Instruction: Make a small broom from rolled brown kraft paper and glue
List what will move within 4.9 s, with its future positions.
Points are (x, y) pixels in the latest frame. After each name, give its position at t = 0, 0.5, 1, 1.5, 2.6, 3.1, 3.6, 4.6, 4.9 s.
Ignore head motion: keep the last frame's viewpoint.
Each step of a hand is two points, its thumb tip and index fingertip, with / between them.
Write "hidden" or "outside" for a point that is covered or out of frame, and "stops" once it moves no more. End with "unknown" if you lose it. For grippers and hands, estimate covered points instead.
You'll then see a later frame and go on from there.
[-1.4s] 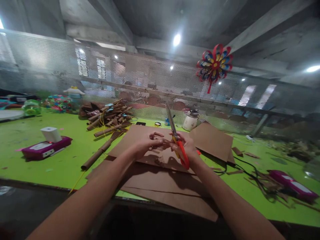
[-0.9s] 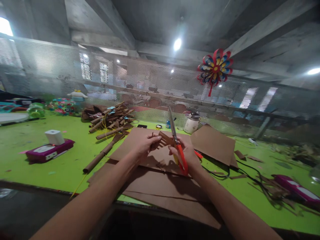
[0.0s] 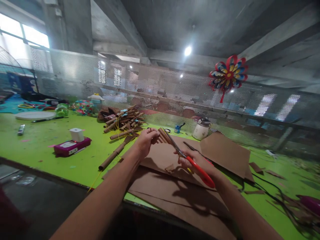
red and yellow handled scissors: (185, 157) (183, 155) (183, 155) (183, 155) hidden hidden (186, 154) (206, 157) (206, 157)
small kraft paper strip: (165, 136) (164, 136) (163, 135) (163, 136) (166, 140) (166, 140) (167, 141) (178, 146) (178, 150)
left hand: (159, 134)/(158, 136) (159, 134)/(158, 136) (159, 134)/(158, 136) (159, 134)/(158, 136) (162, 137)/(161, 139) (162, 138)/(161, 139) (163, 138)/(161, 139) (176, 148)/(171, 150) (176, 145)/(176, 148)

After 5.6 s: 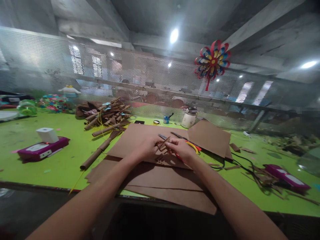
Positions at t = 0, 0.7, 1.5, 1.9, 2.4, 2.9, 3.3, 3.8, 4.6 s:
right hand: (165, 144)/(168, 148) (166, 143)/(168, 148) (165, 144)/(166, 148) (166, 143)/(168, 145) (171, 137)/(172, 141) (184, 130)/(183, 133) (167, 141)/(167, 144) (178, 132)/(176, 137) (168, 142)/(167, 143)

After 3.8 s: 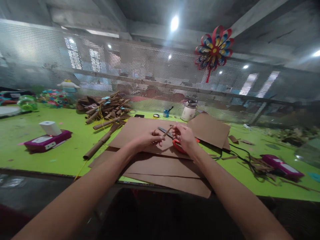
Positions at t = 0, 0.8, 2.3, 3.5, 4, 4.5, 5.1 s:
kraft paper broom with yellow string: (102, 141) (102, 141) (102, 141) (102, 141) (102, 141) (106, 128) (113, 101)
left hand: (165, 138)/(165, 142) (166, 137)/(164, 143) (160, 136)/(159, 141) (164, 137)/(163, 139) (107, 125)/(99, 131) unknown
right hand: (175, 123)/(173, 129) (165, 134)/(165, 135) (163, 135)/(161, 137) (167, 131)/(167, 135) (166, 142)/(161, 138) (167, 141)/(162, 138) (165, 139)/(161, 138)

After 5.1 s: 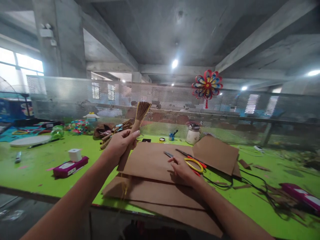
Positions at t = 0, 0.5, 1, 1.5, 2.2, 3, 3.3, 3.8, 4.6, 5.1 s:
kraft paper broom with yellow string: (134, 135) (161, 138) (164, 144) (163, 145) (165, 144) (164, 145) (163, 147) (164, 148) (157, 145) (154, 146)
left hand: (140, 134)/(136, 142) (166, 138)/(165, 142) (170, 143)/(167, 147) (162, 143)/(168, 145) (166, 146)/(166, 146) (165, 147)/(165, 148) (162, 149)/(165, 149) (165, 150)/(164, 151) (159, 147)/(160, 149) (156, 147)/(157, 150)
right hand: (173, 164)/(169, 163) (171, 156)/(168, 155) (161, 165)/(163, 170) (161, 165)/(163, 170) (163, 165)/(165, 171) (161, 169)/(164, 175) (161, 170)/(163, 179) (160, 176)/(165, 184) (171, 164)/(170, 161) (169, 168)/(168, 163)

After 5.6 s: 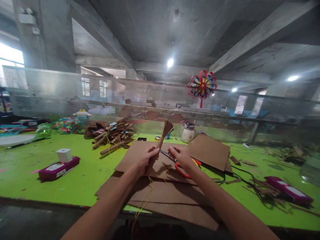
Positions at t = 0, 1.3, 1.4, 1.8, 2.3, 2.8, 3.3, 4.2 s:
small kraft paper strip: (170, 153) (171, 148) (171, 148) (171, 148) (169, 166) stops
kraft paper broom with yellow string: (158, 147) (166, 156) (166, 156) (163, 153) (156, 149) (149, 146) (150, 146) (151, 149)
left hand: (160, 150)/(158, 153) (167, 157)/(169, 159) (167, 157)/(169, 159) (165, 154)/(168, 156) unknown
right hand: (170, 148)/(168, 152) (170, 143)/(170, 148) (170, 143)/(170, 148) (173, 141)/(169, 149) (178, 146)/(177, 151) (177, 150)/(177, 155) (176, 150)/(176, 156) (198, 146)/(199, 145)

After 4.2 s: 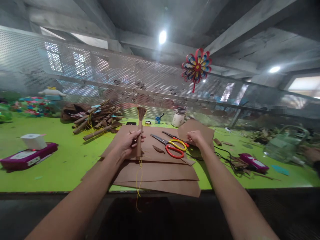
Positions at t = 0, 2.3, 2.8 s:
kraft paper broom with yellow string: (139, 133) (131, 138) (138, 132)
left hand: (141, 132)/(143, 132) (133, 135)/(133, 136) (140, 132)/(140, 133)
right hand: (186, 130)/(187, 129) (172, 135)/(173, 137) (175, 135)/(176, 137)

